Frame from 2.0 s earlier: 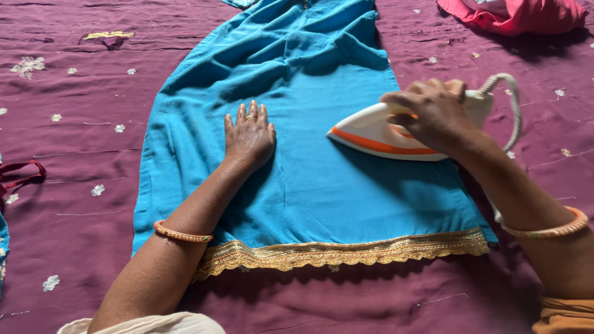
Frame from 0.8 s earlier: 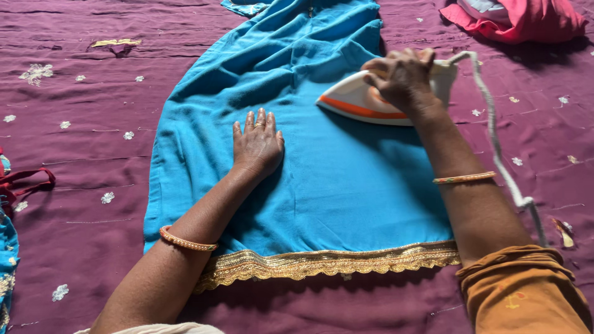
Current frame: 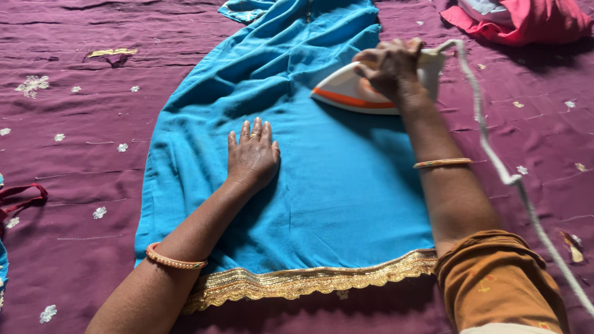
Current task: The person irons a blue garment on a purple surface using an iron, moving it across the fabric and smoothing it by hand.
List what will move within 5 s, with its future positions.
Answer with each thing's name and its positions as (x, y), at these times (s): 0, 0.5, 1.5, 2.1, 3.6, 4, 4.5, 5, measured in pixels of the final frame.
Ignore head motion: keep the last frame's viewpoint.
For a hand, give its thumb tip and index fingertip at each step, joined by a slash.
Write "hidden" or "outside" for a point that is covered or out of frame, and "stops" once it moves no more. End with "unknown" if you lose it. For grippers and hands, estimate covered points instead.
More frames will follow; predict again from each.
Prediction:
white and orange iron: (379, 84) (360, 84) (376, 159) (392, 213) (410, 99) (364, 100) (360, 120) (375, 174)
right hand: (354, 68)/(357, 63) (334, 66)/(339, 61) (350, 148)/(347, 137) (376, 209)/(361, 185) (390, 83)/(390, 72) (343, 86)/(337, 74) (344, 110)/(335, 97) (358, 165)/(346, 147)

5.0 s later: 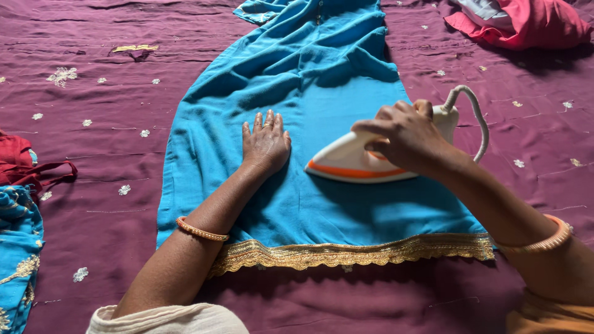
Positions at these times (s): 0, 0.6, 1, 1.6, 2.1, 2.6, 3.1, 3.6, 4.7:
white and orange iron: (381, 151) (425, 208) (423, 134) (428, 90) (509, 96) (509, 103) stops
blue tunic with gold hem: (305, 135) (305, 135) (305, 135) (305, 135) (305, 135) (307, 136) (345, 138) (337, 140) (355, 140)
left hand: (287, 134)/(276, 114) (287, 136)/(277, 116) (292, 139)/(281, 118) (292, 138)/(282, 117) (393, 270)/(404, 241) (374, 250)/(378, 231) (470, 276)/(472, 270) (237, 71)/(236, 77) (331, 106)/(327, 75)
right hand: (365, 149)/(354, 132) (419, 214)/(401, 187) (407, 136)/(398, 116) (409, 84)/(405, 71) (485, 81)/(492, 66) (398, 88)/(398, 84) (458, 83)/(460, 80) (421, 54)/(428, 46) (335, 77)/(343, 60)

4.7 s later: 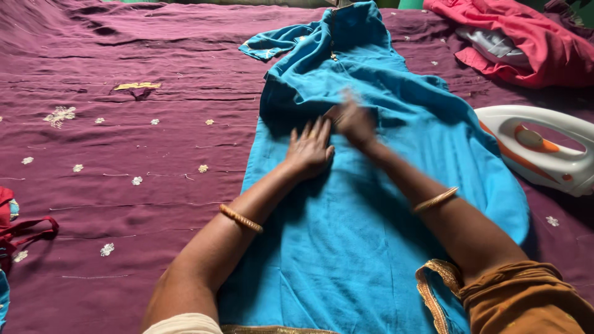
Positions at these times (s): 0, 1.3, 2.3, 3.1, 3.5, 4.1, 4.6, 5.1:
blue tunic with gold hem: (360, 176) (361, 192) (358, 185) (369, 188) (358, 180) (354, 175) (358, 172) (361, 173)
left hand: (332, 142)/(327, 110) outside/(282, 326) (251, 324)/(273, 298) (316, 246)/(324, 210) (270, 142)/(269, 126) (259, 119)/(256, 114) (312, 128)/(313, 124) (268, 130)/(254, 109)
right hand: (336, 109)/(343, 91) (454, 306)/(423, 253) (505, 308)/(489, 279) (362, 328)/(331, 269) (367, 142)/(365, 125) (419, 94)/(443, 73) (332, 101)/(333, 103) (384, 117)/(399, 108)

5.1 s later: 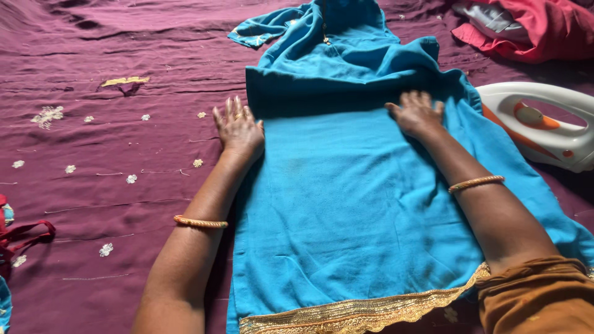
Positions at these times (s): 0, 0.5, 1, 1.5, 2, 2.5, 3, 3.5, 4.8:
white and orange iron: (536, 123) (536, 123) (536, 123) (536, 123) (531, 121) (533, 85) (446, 235) (392, 142) (365, 133)
left hand: (264, 123)/(249, 102) (312, 184)/(301, 154) (355, 229)/(347, 187) (337, 238)/(327, 196) (289, 183)/(277, 156) (290, 180)/(277, 154) (297, 176)/(280, 150) (298, 166)/(280, 143) (296, 166)/(278, 142)
right hand: (382, 105)/(396, 96) (320, 197)/(323, 163) (350, 219)/(350, 185) (493, 209)/(511, 175) (524, 114)/(545, 96) (534, 65)/(539, 34) (442, 209)/(428, 166) (394, 122)/(382, 86) (352, 117)/(357, 96)

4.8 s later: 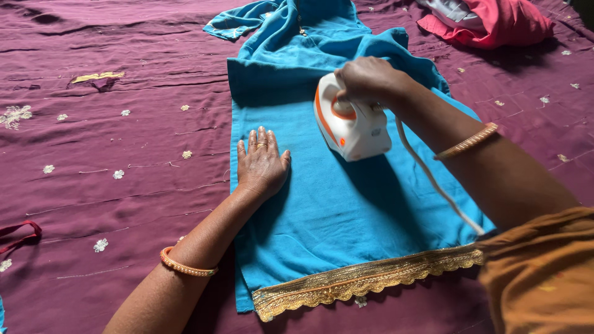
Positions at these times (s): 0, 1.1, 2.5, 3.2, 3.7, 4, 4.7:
white and orange iron: (351, 117) (373, 170) (411, 155) (405, 93) (374, 92) (422, 91) (381, 121)
right hand: (338, 104)/(341, 85) (359, 151)/(361, 125) (398, 140)/(397, 111) (386, 89)/(398, 66) (369, 82)/(367, 66) (409, 88)/(415, 71) (371, 113)/(373, 101)

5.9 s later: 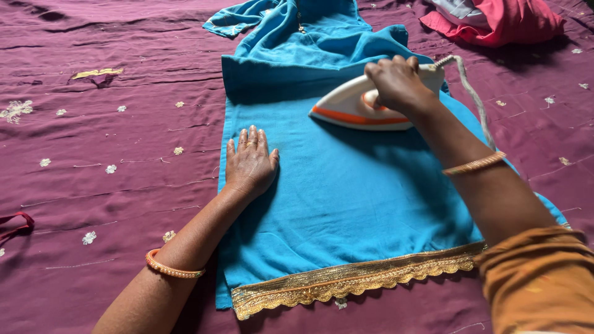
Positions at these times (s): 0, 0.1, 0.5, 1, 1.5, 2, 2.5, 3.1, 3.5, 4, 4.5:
white and orange iron: (379, 100) (376, 94) (387, 120) (428, 203) (402, 156) (397, 164) (357, 140) (363, 167) (383, 225) (356, 150) (349, 135)
right hand: (375, 108)/(370, 80) (374, 104)/(367, 76) (388, 130)/(383, 98) (425, 211)/(419, 175) (397, 158)/(399, 128) (387, 147)/(372, 113) (344, 128)/(338, 96) (349, 150)/(352, 123) (371, 206)/(367, 160) (346, 137)/(334, 104) (339, 119)/(331, 87)

